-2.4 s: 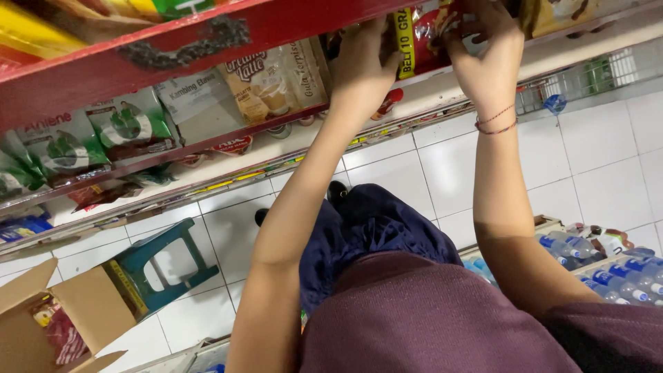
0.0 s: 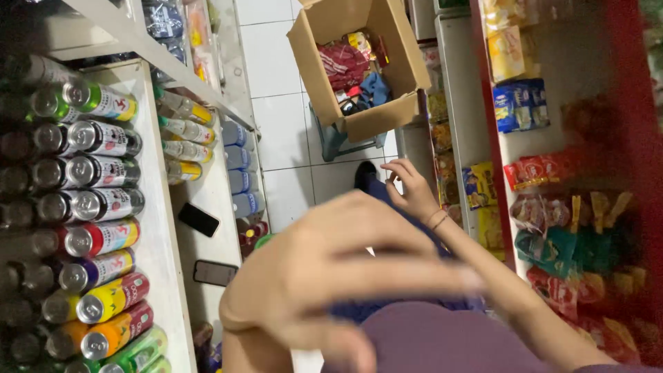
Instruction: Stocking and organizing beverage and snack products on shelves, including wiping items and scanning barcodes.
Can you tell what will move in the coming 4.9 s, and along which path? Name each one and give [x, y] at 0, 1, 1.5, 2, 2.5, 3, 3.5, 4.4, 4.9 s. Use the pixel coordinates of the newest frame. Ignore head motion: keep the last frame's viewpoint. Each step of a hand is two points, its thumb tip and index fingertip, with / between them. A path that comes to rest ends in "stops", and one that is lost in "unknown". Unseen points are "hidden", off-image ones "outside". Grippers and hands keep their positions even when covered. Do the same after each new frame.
red plaid cloth: [342, 64] [342, 64] [353, 50] [354, 71] [349, 93] [336, 67] [341, 67] [305, 61] [305, 61]
blue cloth: [374, 90] [379, 56] [389, 43] [389, 43] [384, 69] [372, 58] [359, 72] [329, 62] [329, 62]
black barcode scanner: [354, 105] [354, 105] [367, 94] [353, 106] [358, 100] stops
red Drink sachet with yellow strip: [382, 49] [382, 49] [382, 49] [382, 49] [382, 49] [382, 49] [382, 55] outside [454, 77]
left hand: [403, 314]/[434, 250] [350, 110]/[352, 105] [335, 91]/[336, 84] [345, 100]/[345, 91] [338, 110]/[343, 109] [353, 100]/[365, 90] [342, 89]/[342, 91] [363, 30]/[364, 21] [421, 99]/[451, 74]
right hand: [390, 185]/[383, 169] [373, 109]/[369, 102] [370, 105]/[366, 101] [355, 122]/[355, 114] [357, 125]/[360, 118] [355, 110]/[360, 100] [368, 98]/[377, 85] [386, 57]/[405, 55] [424, 147]/[428, 137]

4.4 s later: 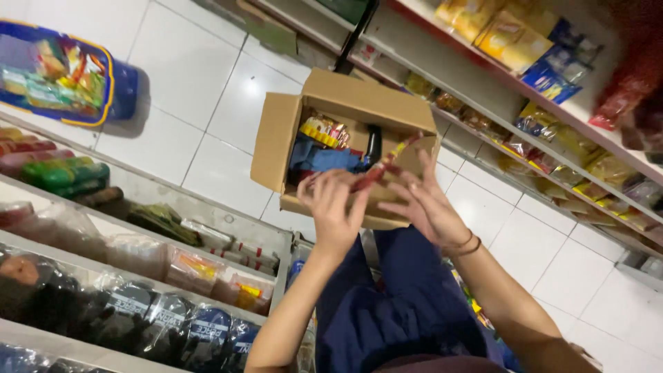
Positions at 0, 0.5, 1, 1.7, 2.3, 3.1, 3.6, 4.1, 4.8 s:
red Drink sachet with yellow strip: [375, 171] outside outside outside outside outside outside outside outside
left hand: [368, 190]/[359, 183] outside unknown
right hand: [411, 183]/[417, 150] [550, 232]/[535, 209] outside outside outside outside outside outside outside

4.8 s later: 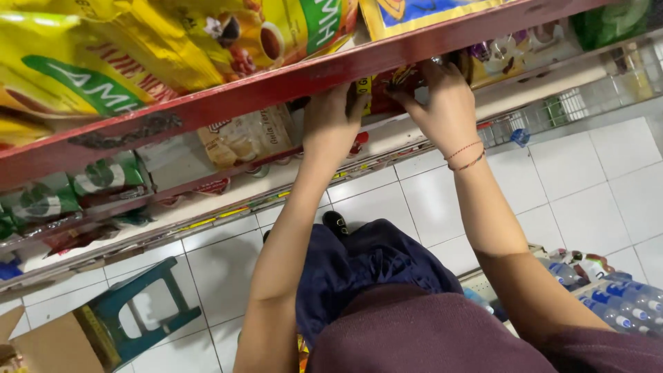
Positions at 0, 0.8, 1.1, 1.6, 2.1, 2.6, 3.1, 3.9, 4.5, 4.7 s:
red plaid cloth: outside outside outside outside outside outside outside outside [82, 360] [108, 344]
blue cloth: [13, 368] [13, 368] [13, 368] [13, 368] [13, 368] [13, 368] [68, 342] [27, 369] [101, 341] [126, 326]
black barcode scanner: [96, 290] [96, 290] [96, 290] [96, 290] [96, 290] [96, 290] [96, 290] [131, 273] [145, 297] [143, 298]
red Drink sachet with yellow strip: [392, 89] [389, 78] [387, 87] [338, 103] hidden hidden hidden hidden hidden hidden
left hand: [367, 99]/[355, 75] [368, 110]/[350, 58] [368, 112]/[350, 68] [278, 243]/[258, 216] outside outside [93, 329]/[94, 327] [54, 359]/[47, 365] [125, 338]/[101, 334] [147, 323]/[146, 318]
right hand: [395, 93]/[415, 76] [401, 98]/[411, 72] [403, 99]/[407, 70] [343, 156]/[344, 138] [117, 349]/[105, 351] outside [58, 356]/[55, 357] [102, 306]/[92, 298] [136, 287]/[128, 296] [138, 285]/[134, 293]

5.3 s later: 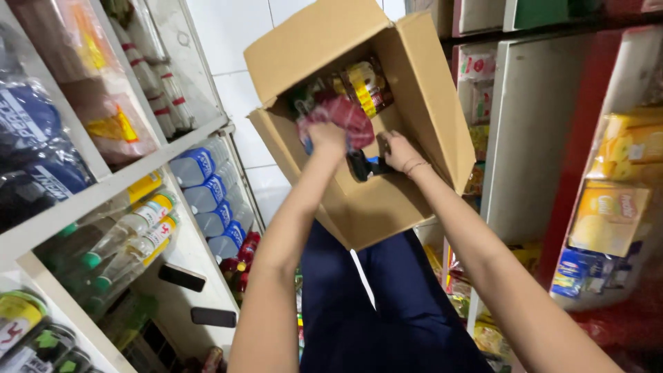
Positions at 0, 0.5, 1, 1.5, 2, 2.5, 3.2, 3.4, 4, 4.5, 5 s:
red plaid cloth: [340, 118] [348, 134] [361, 145] [374, 144] stops
blue cloth: [309, 143] [366, 166] [329, 96] [332, 110] stops
black barcode scanner: [369, 164] [381, 156] [381, 156] [381, 156] [380, 151] [382, 160] [428, 274] [404, 359] outside [394, 207] [350, 124]
brown Torabika cappuccino sachet: [364, 86] [367, 77] [403, 97] [422, 126] [329, 136] [327, 173] [307, 302] [337, 341] outside [282, 257] [262, 234]
left hand: [336, 134]/[334, 133] [364, 173]/[356, 165] [356, 118]/[385, 85] [366, 136]/[379, 111] [310, 146]/[313, 125] [296, 180]/[315, 151] [309, 230]/[308, 186] [330, 233]/[341, 235] [359, 298]/[366, 290] [273, 204]/[282, 195] [249, 211]/[259, 200]
right hand: [386, 152]/[377, 137] [381, 91]/[380, 93] [401, 115]/[404, 113] [422, 122]/[414, 119] [385, 163]/[383, 145] [388, 159]/[383, 150] [395, 315]/[389, 274] outside outside [357, 229]/[394, 215] [336, 140]/[360, 129]

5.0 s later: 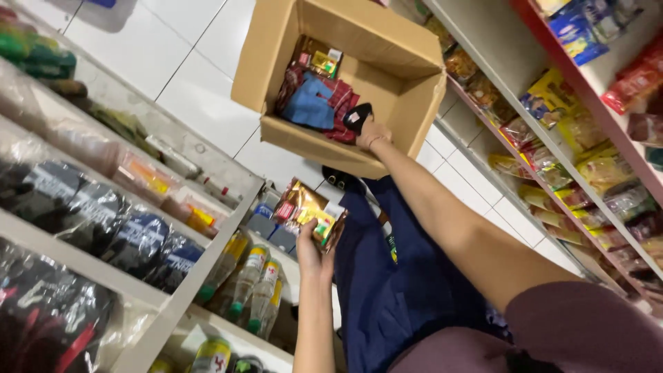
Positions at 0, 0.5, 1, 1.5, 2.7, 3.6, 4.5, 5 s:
black barcode scanner: [359, 119] [391, 191] stops
brown Torabika cappuccino sachet: [310, 214] [339, 186] [596, 267] outside outside outside outside hidden
left hand: [314, 221]/[319, 211] [356, 205]/[344, 194] [627, 315]/[641, 273] outside outside outside outside outside
right hand: [359, 139]/[372, 117] [372, 176]/[368, 156] [582, 259]/[554, 241] outside outside outside outside outside

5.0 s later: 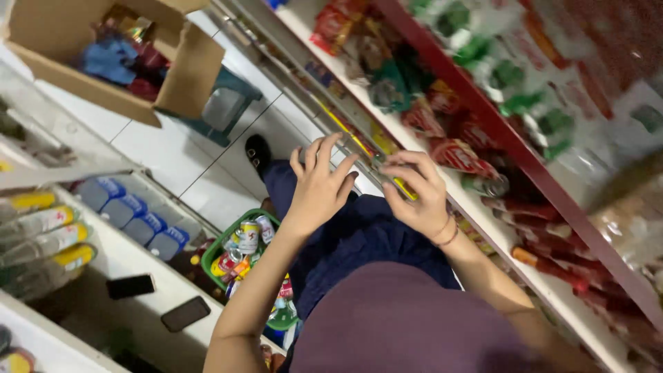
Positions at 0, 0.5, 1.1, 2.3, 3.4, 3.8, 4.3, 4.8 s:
brown Torabika cappuccino sachet: [131, 25] [131, 25] [209, 52] [240, 57] outside outside outside outside
left hand: [354, 178]/[356, 157] [193, 85]/[181, 71] [220, 67]/[217, 75] [236, 41]/[243, 44] outside outside [661, 265]/outside [660, 261]/outside
right hand: [387, 183]/[386, 169] [222, 89]/[215, 84] [226, 74]/[220, 69] [266, 114]/[268, 97] outside outside outside outside

